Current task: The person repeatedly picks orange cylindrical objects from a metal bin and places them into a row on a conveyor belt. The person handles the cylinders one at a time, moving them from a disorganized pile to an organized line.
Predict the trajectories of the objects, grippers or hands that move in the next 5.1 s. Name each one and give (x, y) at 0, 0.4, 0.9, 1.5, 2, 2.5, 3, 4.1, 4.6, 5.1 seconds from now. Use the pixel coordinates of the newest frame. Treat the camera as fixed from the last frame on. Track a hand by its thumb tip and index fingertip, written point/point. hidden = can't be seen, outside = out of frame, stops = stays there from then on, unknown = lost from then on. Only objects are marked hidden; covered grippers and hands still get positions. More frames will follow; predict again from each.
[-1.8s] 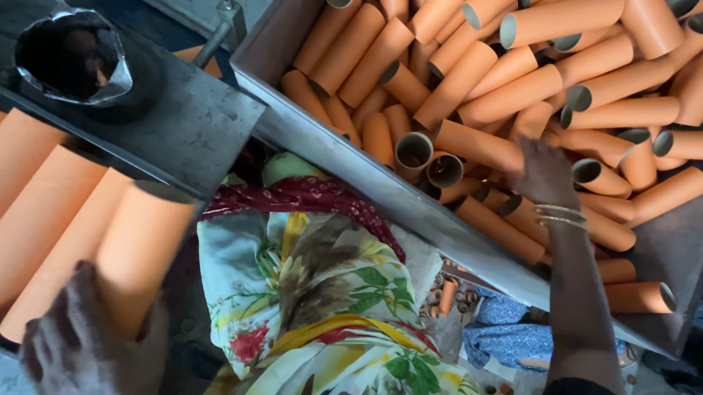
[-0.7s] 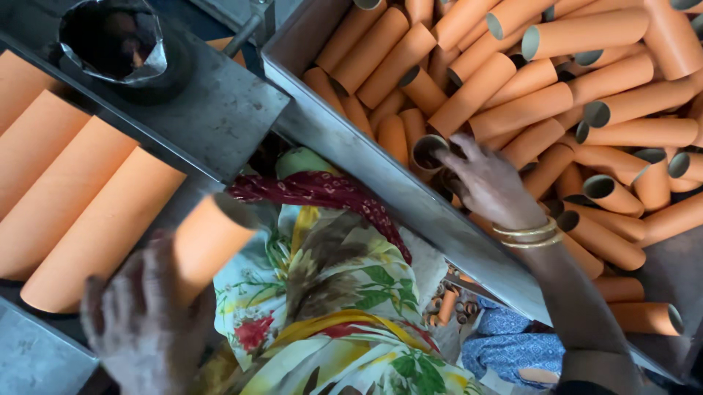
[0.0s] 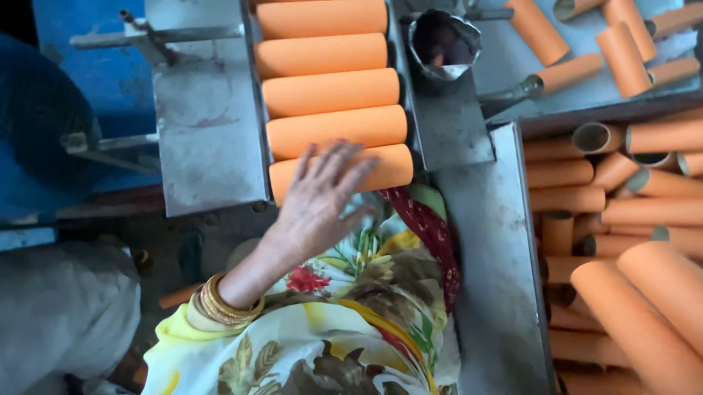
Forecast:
orange cardboard tube: (341, 173) (607, 127) stops
orange cardboard tube: (672, 287) (454, 291) (321, 176) (565, 150) stops
orange cardboard tube: (632, 324) (416, 330) (405, 291) (450, 282) (404, 165) (390, 166) (411, 173) (600, 149) stops
orange cardboard tube: hidden hidden hidden hidden (638, 280) (642, 289) (702, 273) (465, 181) (554, 160) (554, 160)
orange cardboard tube: hidden hidden hidden hidden (668, 305) (668, 305) (643, 296) (511, 286) (490, 255) (403, 160)
orange cardboard tube: hidden hidden hidden hidden hidden hidden hidden outside outside (685, 300)
left hand: (377, 210)/(378, 154) (420, 318)/(451, 237) (342, 198)/(359, 150) (388, 319)/(416, 249) (355, 192)/(360, 137) (352, 183)/(355, 136) (362, 190)/(366, 135) (382, 207)/(395, 154) (410, 271)/(453, 219) (357, 176)/(368, 132)
right hand: (668, 334)/(693, 320) (501, 306)/(514, 283) (470, 288)/(470, 269) (454, 275)/(451, 275) (645, 315)/(681, 316) (635, 277)/(692, 283) (678, 300)/outside (495, 301)/(498, 291) (571, 293)/(583, 280) (600, 297)/(655, 294)

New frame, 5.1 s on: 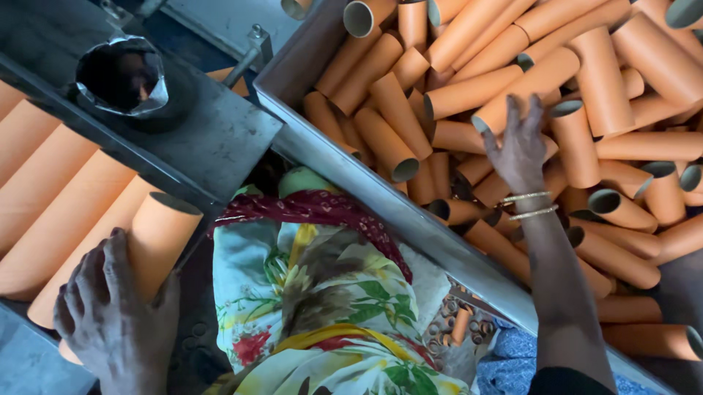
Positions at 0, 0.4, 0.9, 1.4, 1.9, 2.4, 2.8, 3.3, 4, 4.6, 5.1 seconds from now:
orange cardboard tube: (152, 250) (166, 252) (112, 249) (112, 249) (112, 249) (112, 249) (112, 249) (112, 249) hidden hidden hidden
orange cardboard tube: (527, 91) (553, 109) (334, 263) (154, 257) (157, 264) (95, 257) stops
orange cardboard tube: (472, 92) (472, 92) (472, 92) (472, 92) (450, 99) (332, 245) (204, 263) (146, 268) (71, 258) stops
orange cardboard tube: (467, 137) (467, 137) (467, 137) (467, 137) (458, 129) (387, 184) (287, 261) (274, 258) (157, 266) (155, 258) (140, 252)
orange cardboard tube: hidden hidden hidden hidden hidden hidden (371, 146) (371, 146) (374, 138) (374, 93) (413, 140)
left hand: (168, 273)/(116, 246) (198, 267)/(140, 231) (310, 307)/(291, 245) (163, 301)/(108, 273) (174, 294)/(114, 261) (295, 317)/(246, 264) (209, 300)/(163, 256) (195, 297)/(131, 266) (183, 291)/(121, 264) (176, 290)/(111, 262) (175, 287)/(118, 255)
right hand: (484, 137)/(514, 99) (568, 136)/(595, 116) (417, 194)/(405, 176) (511, 117)/(535, 89) (497, 110)/(506, 97) (481, 223)/(488, 220) (346, 259)/(331, 250) (343, 265)/(321, 262) (414, 153)/(386, 135) (392, 56)/(379, 52) (460, 135)/(451, 121)

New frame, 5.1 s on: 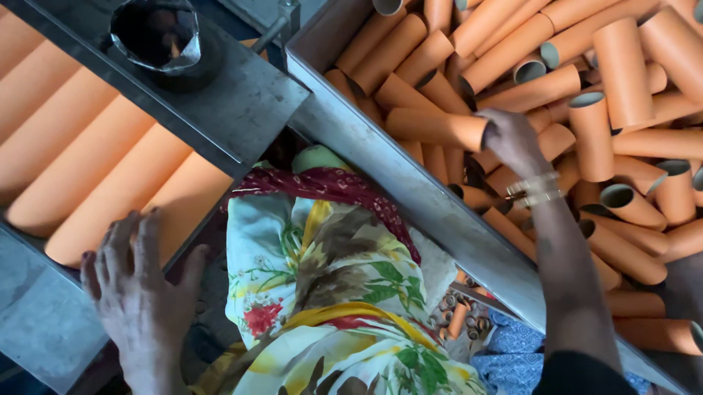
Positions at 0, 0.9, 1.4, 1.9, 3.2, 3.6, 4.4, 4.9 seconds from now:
orange cardboard tube: (181, 208) (111, 187) (111, 187) (111, 187) hidden hidden hidden hidden
orange cardboard tube: (437, 128) (190, 227) (187, 216) (76, 131) (76, 131) (76, 131) hidden hidden
orange cardboard tube: hidden (421, 106) (469, 85) (332, 261) (95, 159) (95, 159) (95, 159) hidden
orange cardboard tube: hidden hidden hidden hidden (175, 213) (123, 193) stops
orange cardboard tube: hidden hidden hidden hidden (527, 138) (490, 177) (185, 226) (156, 188)
orange cardboard tube: hidden hidden hidden hidden (490, 127) (490, 127) (490, 127) (489, 101)
orange cardboard tube: hidden hidden hidden hidden (483, 156) (483, 156) (483, 156) (497, 134)
left hand: (202, 251)/(152, 213) (189, 266)/(135, 233) (192, 259)/(143, 235) (319, 296)/(289, 242) (199, 249)/(140, 208) (246, 262)/(190, 214) (188, 252)/(139, 222) (171, 248)/(119, 216)
right hand: (485, 127)/(477, 112) (454, 124)/(471, 99) (482, 80)/(473, 72) (346, 312)/(352, 301) (511, 157)/(538, 122) (474, 210)/(535, 155) (535, 159)/(569, 121) (550, 114)/(572, 88)

